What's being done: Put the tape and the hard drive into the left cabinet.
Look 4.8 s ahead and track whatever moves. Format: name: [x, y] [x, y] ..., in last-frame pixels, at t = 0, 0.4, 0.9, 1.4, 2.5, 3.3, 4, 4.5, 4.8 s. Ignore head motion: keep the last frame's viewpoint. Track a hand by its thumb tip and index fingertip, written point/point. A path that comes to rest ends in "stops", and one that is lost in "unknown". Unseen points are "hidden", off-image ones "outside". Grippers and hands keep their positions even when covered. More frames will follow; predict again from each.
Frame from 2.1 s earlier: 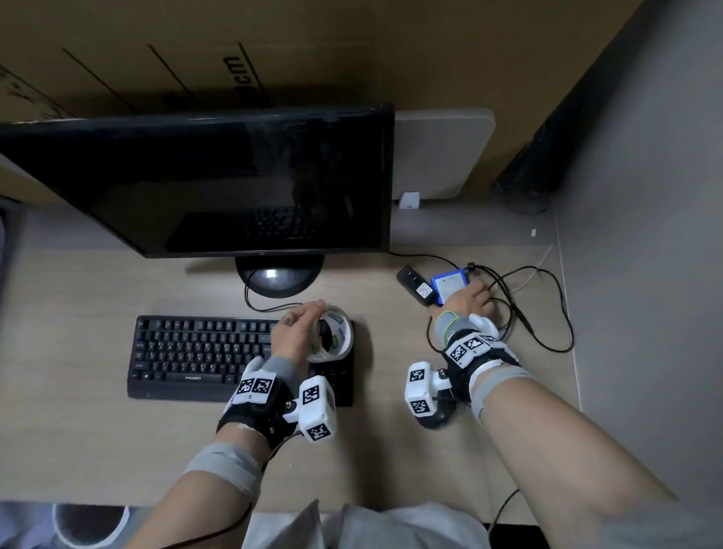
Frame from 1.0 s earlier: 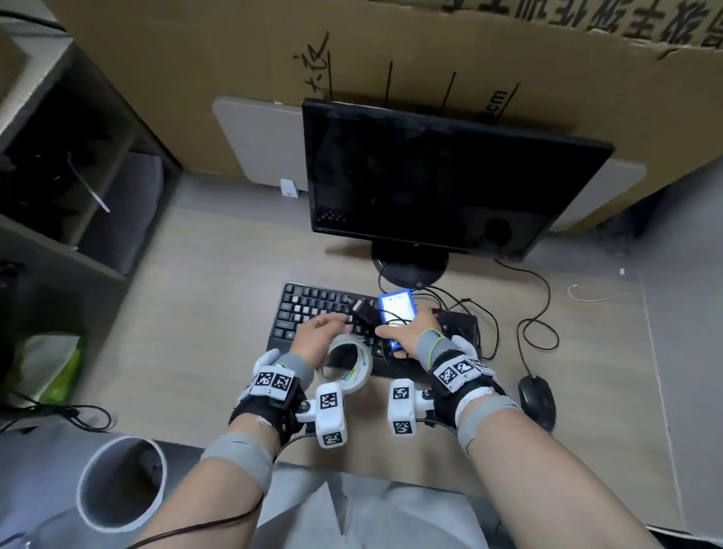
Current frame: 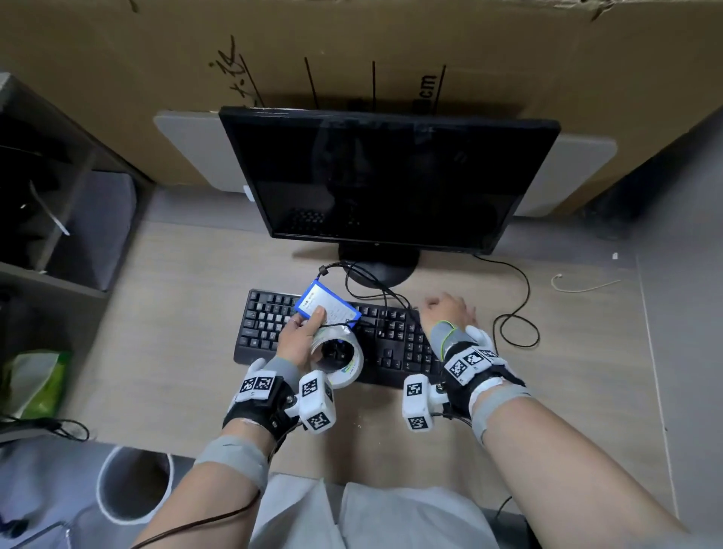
roll of clear tape: [337, 354] [321, 355] [326, 342] [334, 342] [268, 334] [104, 358] [81, 368] [75, 351] [68, 331]
blue hard drive: [327, 307] [318, 303] [321, 292] [331, 292] [263, 281] [52, 335] [37, 345] [55, 324] [50, 313]
left hand: [322, 309]/[324, 316] [312, 306]/[315, 305] [316, 294]/[318, 296] [328, 296]/[326, 294] [258, 325]/[261, 328] [38, 339]/[82, 329] [12, 350]/[64, 342] [26, 333]/[60, 326] [33, 356]/[50, 349]
right hand: [429, 308]/[427, 303] [367, 292]/[365, 297] [380, 279]/[380, 293] [382, 288]/[388, 280] [261, 270]/[274, 265] [44, 343]/[56, 325] [24, 322]/[43, 334] [42, 341]/[48, 317] [56, 319]/[69, 309]

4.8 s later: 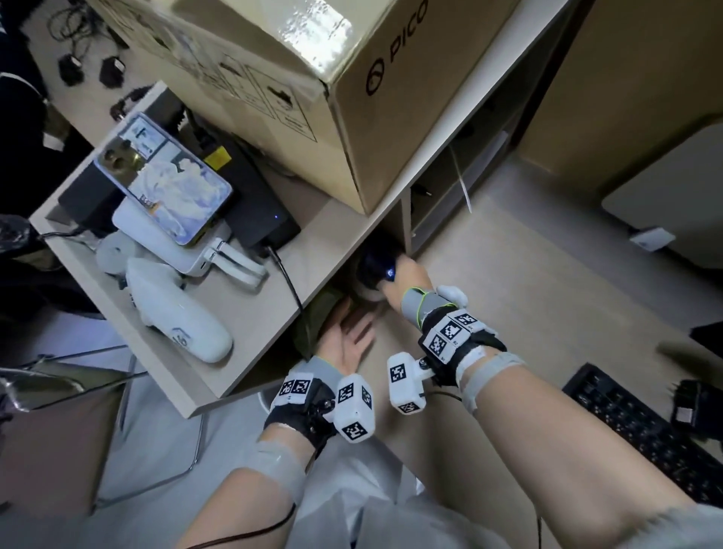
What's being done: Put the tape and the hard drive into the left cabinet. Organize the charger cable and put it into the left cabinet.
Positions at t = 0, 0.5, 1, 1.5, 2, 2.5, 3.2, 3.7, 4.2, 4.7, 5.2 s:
roll of clear tape: [368, 285] [355, 271] stops
blue hard drive: [376, 268] [350, 264] stops
black charger with cable: [697, 409] [697, 409] [697, 409] [697, 409] [697, 409] [697, 409] outside outside outside outside outside
black keyboard: [650, 436] [650, 436] [650, 436] [650, 436] [646, 469] [637, 465] [658, 480] stops
left hand: [348, 307]/[353, 300] [351, 311]/[353, 301] [362, 307]/[367, 306] [533, 382]/[538, 381] [626, 436]/[580, 399] [619, 443]/[580, 416] outside outside outside outside outside
right hand: [385, 283]/[391, 271] [381, 279]/[394, 276] [397, 292]/[400, 274] [583, 421]/[578, 399] outside outside outside outside outside outside outside

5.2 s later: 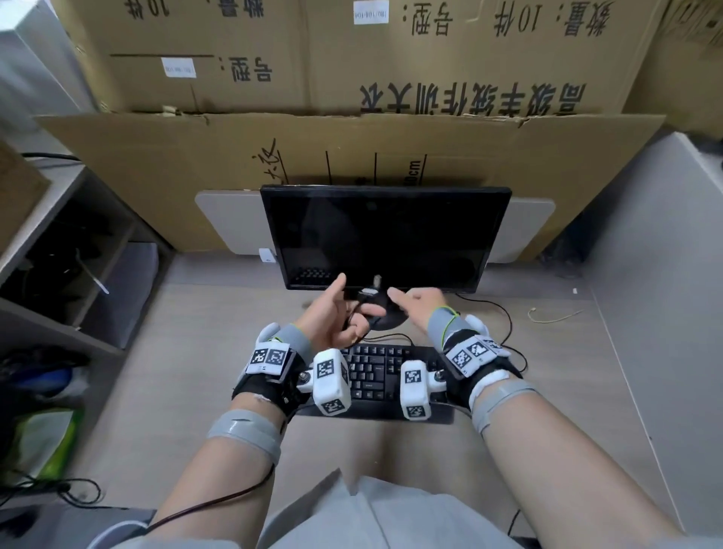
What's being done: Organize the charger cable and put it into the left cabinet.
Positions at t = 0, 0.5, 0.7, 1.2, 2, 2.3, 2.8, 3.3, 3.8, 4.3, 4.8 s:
black charger with cable: [373, 297] [349, 317] [368, 298] [344, 314] [355, 304] [361, 306] [367, 340] [359, 315] [369, 339] [385, 314] [374, 322]
left hand: [342, 275]/[378, 312] [304, 245]/[342, 267] [335, 269]/[371, 310] [307, 254]/[357, 286] [335, 257]/[367, 278] [354, 276]/[359, 292] [349, 284]/[359, 315] [356, 280]/[355, 266] [357, 282]/[348, 246] [352, 283]/[365, 295] [355, 279]/[361, 288]
right hand: [386, 291]/[405, 310] [358, 337]/[361, 351] [376, 289]/[384, 312] [360, 348]/[356, 361] [369, 317]/[369, 326] [374, 308]/[374, 303] [358, 307]/[355, 305] [354, 309]/[357, 306] [352, 307]/[348, 323] [388, 277]/[385, 292] [376, 286]/[367, 293]

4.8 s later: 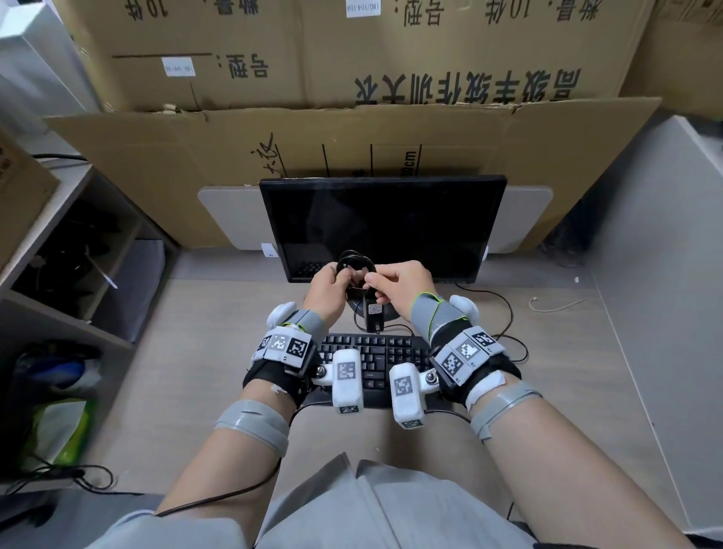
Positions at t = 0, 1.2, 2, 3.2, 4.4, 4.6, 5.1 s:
black charger with cable: [373, 311] [372, 320] [431, 341] [468, 327] [402, 331] [398, 355] [397, 354]
left hand: [352, 268]/[358, 277] [374, 279]/[374, 296] [431, 286]/[437, 301] [458, 290]/[472, 294] [402, 315]/[412, 318] [407, 316]/[414, 322] [407, 311]/[412, 321]
right hand: [372, 274]/[363, 281] [356, 262]/[366, 270] [438, 275]/[430, 279] [509, 287]/[506, 288] [418, 289]/[418, 293] [421, 278]/[419, 289] [425, 280]/[418, 285]

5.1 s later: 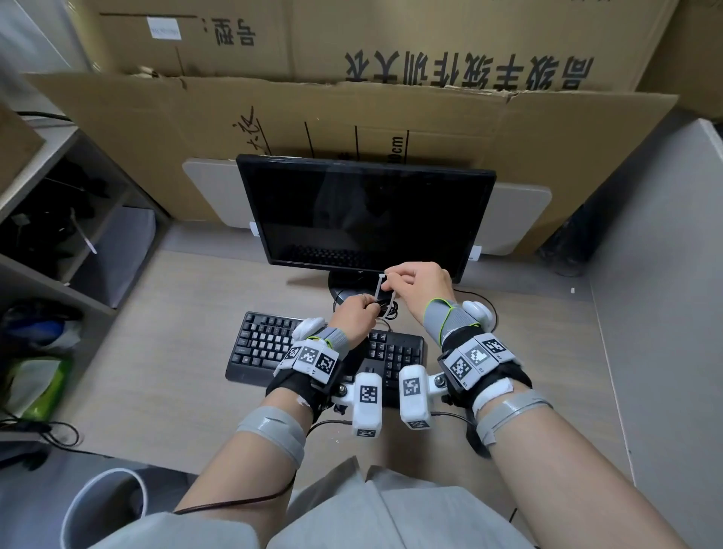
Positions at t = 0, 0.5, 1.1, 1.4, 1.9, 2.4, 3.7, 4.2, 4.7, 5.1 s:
black charger with cable: [359, 349] [360, 351] [361, 353] [361, 355] [361, 353] [357, 349] [348, 335] [321, 339] [267, 327] [187, 314]
left hand: [376, 305]/[378, 316] [375, 310]/[378, 321] [376, 312]/[379, 324] [376, 311]/[379, 324] [382, 307]/[388, 319] [370, 311]/[365, 315] [346, 279]/[336, 297] [320, 280]/[314, 301] [232, 276]/[238, 281] [149, 287]/[157, 283]
right hand: [393, 275]/[386, 279] [390, 280]/[383, 287] [390, 280]/[384, 286] [390, 285]/[385, 293] [380, 288]/[384, 293] [364, 287]/[369, 296] [361, 283]/[361, 298] [326, 278]/[328, 295] [255, 281]/[282, 265] [183, 327]/[191, 321]

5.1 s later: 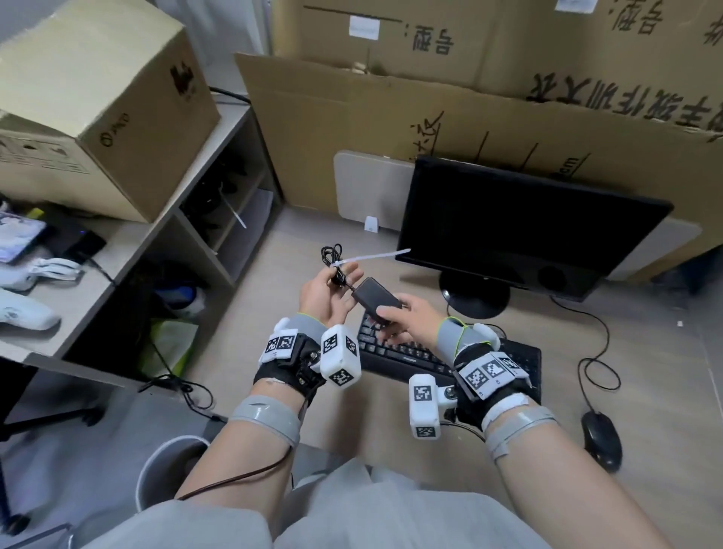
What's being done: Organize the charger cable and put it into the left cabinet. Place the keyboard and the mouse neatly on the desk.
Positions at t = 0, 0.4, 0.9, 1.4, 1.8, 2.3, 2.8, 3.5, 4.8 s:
black charger with cable: [376, 300] [323, 280] [286, 215] [249, 173] hidden hidden hidden hidden hidden
left hand: [339, 270]/[349, 267] [279, 283]/[285, 283] [252, 250]/[256, 253] [243, 247]/[247, 245] [238, 242]/[243, 242] [236, 245]/[243, 245] [245, 245]/[235, 249] [232, 211]/[231, 230] [389, 325]/[376, 317]
right hand: [377, 311]/[377, 307] [328, 288]/[333, 286] [292, 219]/[295, 227] [240, 176]/[245, 178] [254, 177]/[258, 172] [240, 188]/[247, 185] [255, 197]/[250, 178] [232, 205]/[233, 205] [486, 360]/[490, 351]

